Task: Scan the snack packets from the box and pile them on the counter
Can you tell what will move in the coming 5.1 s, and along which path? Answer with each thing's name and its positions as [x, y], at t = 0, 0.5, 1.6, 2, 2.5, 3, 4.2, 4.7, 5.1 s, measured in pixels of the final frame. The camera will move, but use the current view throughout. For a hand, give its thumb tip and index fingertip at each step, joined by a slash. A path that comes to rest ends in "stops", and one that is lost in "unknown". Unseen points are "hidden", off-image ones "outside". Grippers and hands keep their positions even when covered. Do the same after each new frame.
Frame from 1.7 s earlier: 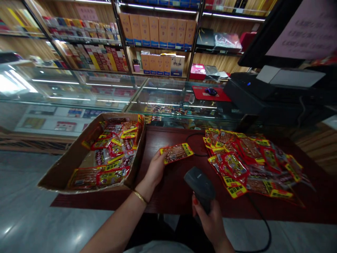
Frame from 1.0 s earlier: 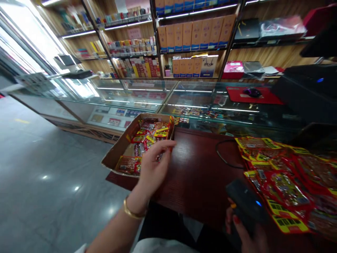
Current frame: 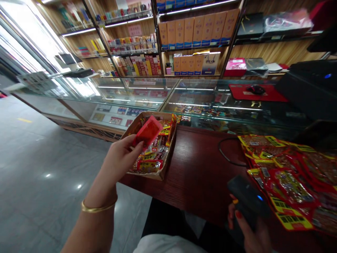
black handheld barcode scanner: [247, 200] [247, 200] [235, 193] [236, 196] [245, 195] [256, 199] [259, 204] [258, 202] [252, 196]
small red snack packet: [148, 133] [213, 148] [200, 149] [200, 151] [203, 152] [245, 146] hidden hidden hidden
clear dark-striped snack packet: hidden hidden hidden hidden hidden hidden [136, 138] [209, 154] [208, 151]
left hand: [146, 145]/[148, 144] [206, 156]/[211, 151] [200, 146]/[195, 145] [200, 147]/[196, 145] [203, 146]/[199, 144] [250, 150]/[252, 143] [134, 149]/[142, 140] [208, 153]/[208, 152] [201, 147]/[202, 145]
right hand: [235, 208]/[232, 202] [235, 207]/[230, 208] [229, 207]/[229, 213] [230, 211]/[231, 218] [238, 206]/[236, 216] [249, 209]/[241, 207] [244, 209]/[242, 200] [245, 207]/[241, 199] [240, 203]/[236, 202]

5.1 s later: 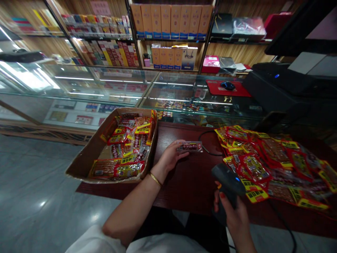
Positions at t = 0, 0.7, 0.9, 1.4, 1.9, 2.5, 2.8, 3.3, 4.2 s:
black handheld barcode scanner: [228, 183] [213, 182] [211, 183] [227, 181] [234, 188] [235, 188] [234, 188] [234, 188] [215, 186]
clear dark-striped snack packet: [190, 147] [191, 144] [190, 144] [199, 143] [243, 137] stops
red-bordered snack pouch: [129, 169] [129, 169] [129, 169] [129, 169] [129, 169] [131, 171] [120, 151] [195, 149] [185, 148]
left hand: [183, 144]/[184, 142] [182, 141]/[188, 140] [183, 142]/[187, 140] [195, 144]/[195, 138] [228, 143]/[230, 137] [124, 173]/[126, 166] [125, 160]/[120, 157] [196, 145]/[193, 139] [191, 141]/[187, 138]
right hand: [219, 192]/[215, 191] [207, 195]/[208, 199] [206, 197]/[206, 201] [221, 191]/[214, 192] [226, 198]/[221, 198] [223, 196]/[221, 188] [224, 196]/[220, 188] [224, 197]/[222, 195] [211, 200]/[211, 198]

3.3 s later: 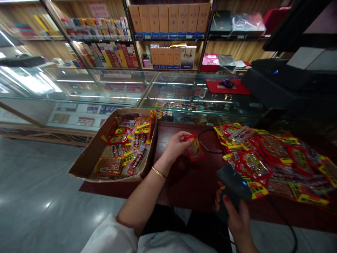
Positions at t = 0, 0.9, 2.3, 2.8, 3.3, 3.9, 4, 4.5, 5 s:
black handheld barcode scanner: [233, 184] [214, 183] [230, 183] [233, 186] [232, 184] [232, 183] [231, 182] [215, 183] [215, 186]
red-bordered snack pouch: [194, 147] [184, 146] [241, 133] stops
yellow-edged spicy stick packet: [110, 167] [110, 167] [110, 167] [110, 168] [108, 152] [191, 148] [190, 149] stops
left hand: [195, 143]/[191, 137] [190, 139]/[186, 137] [225, 137]/[224, 130] [107, 167]/[114, 157] [113, 161]/[117, 156] [191, 149]/[193, 142] [190, 148]/[192, 141] [193, 145]/[195, 143] [194, 148]/[195, 145]
right hand: [223, 193]/[221, 191] [209, 197]/[210, 195] [224, 194]/[218, 194] [222, 194]/[219, 187] [222, 192]/[219, 185] [222, 191]/[219, 184] [222, 191]/[219, 186] [211, 197]/[210, 191] [213, 199]/[212, 195]

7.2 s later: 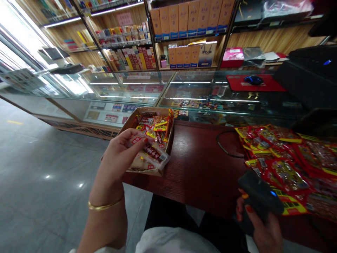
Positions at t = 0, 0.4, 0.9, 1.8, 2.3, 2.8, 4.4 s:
black handheld barcode scanner: [259, 195] [259, 194] [238, 192] [232, 199] [231, 191] hidden hidden
clear dark-striped snack packet: [150, 151] [209, 149] [202, 146] [203, 154] [203, 140] [291, 132] [306, 143]
clear dark-striped snack packet: [138, 146] [138, 146] [138, 146] [138, 146] [138, 146] [138, 146] [134, 139]
left hand: [153, 141]/[148, 140] [210, 136]/[207, 134] [210, 142]/[209, 139] [211, 151]/[213, 151] [205, 136]/[201, 134] [278, 134]/[281, 132] [137, 145]/[137, 140]
right hand: [244, 203]/[240, 195] [245, 202]/[241, 201] [231, 203]/[231, 204] [232, 215]/[229, 204] [229, 201]/[227, 206] unknown

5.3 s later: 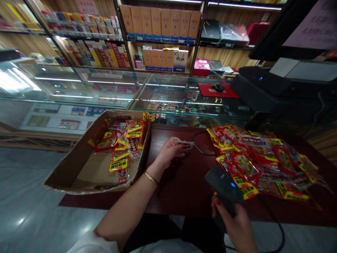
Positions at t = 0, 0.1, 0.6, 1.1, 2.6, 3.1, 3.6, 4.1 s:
black handheld barcode scanner: [224, 188] [226, 183] [229, 181] [222, 179] [223, 183] [222, 183] [218, 178] [220, 180]
red-bordered snack pouch: [106, 144] [106, 144] [106, 144] [106, 144] [106, 144] [106, 141] [108, 130] [183, 150]
left hand: [185, 145]/[182, 141] [186, 146]/[185, 139] [184, 147]/[188, 142] [181, 142]/[186, 140] [190, 137]/[191, 137] [108, 147]/[114, 137] [132, 135]/[128, 128] [187, 153]/[181, 145]
right hand: [215, 197]/[213, 200] [217, 195]/[216, 196] [220, 192]/[220, 197] [217, 187]/[215, 193] [216, 194]/[211, 197] [214, 193]/[211, 196] [214, 187]/[208, 195] [213, 188]/[208, 194]

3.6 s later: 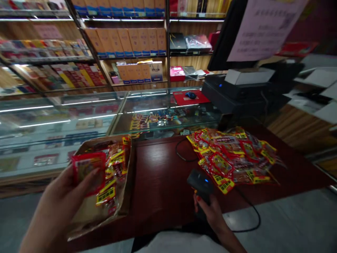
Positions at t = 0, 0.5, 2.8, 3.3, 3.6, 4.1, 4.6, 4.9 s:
black handheld barcode scanner: [201, 184] [203, 185] [212, 196] [195, 183] [192, 183] [199, 184] [203, 184] [202, 184]
red-bordered snack pouch: [88, 173] [166, 168] [229, 144] stops
long yellow-ended snack packet: hidden hidden hidden hidden hidden [123, 182] [164, 176] [164, 175]
left hand: [112, 171]/[110, 162] [168, 170]/[165, 162] [222, 141]/[224, 136] [88, 173]/[92, 165] unknown
right hand: [197, 195]/[195, 202] [197, 196]/[195, 201] [208, 206]/[210, 217] [192, 200]/[195, 203] [189, 202]/[193, 205] [194, 199]/[197, 204] [198, 199]/[202, 205] [197, 198]/[202, 204]

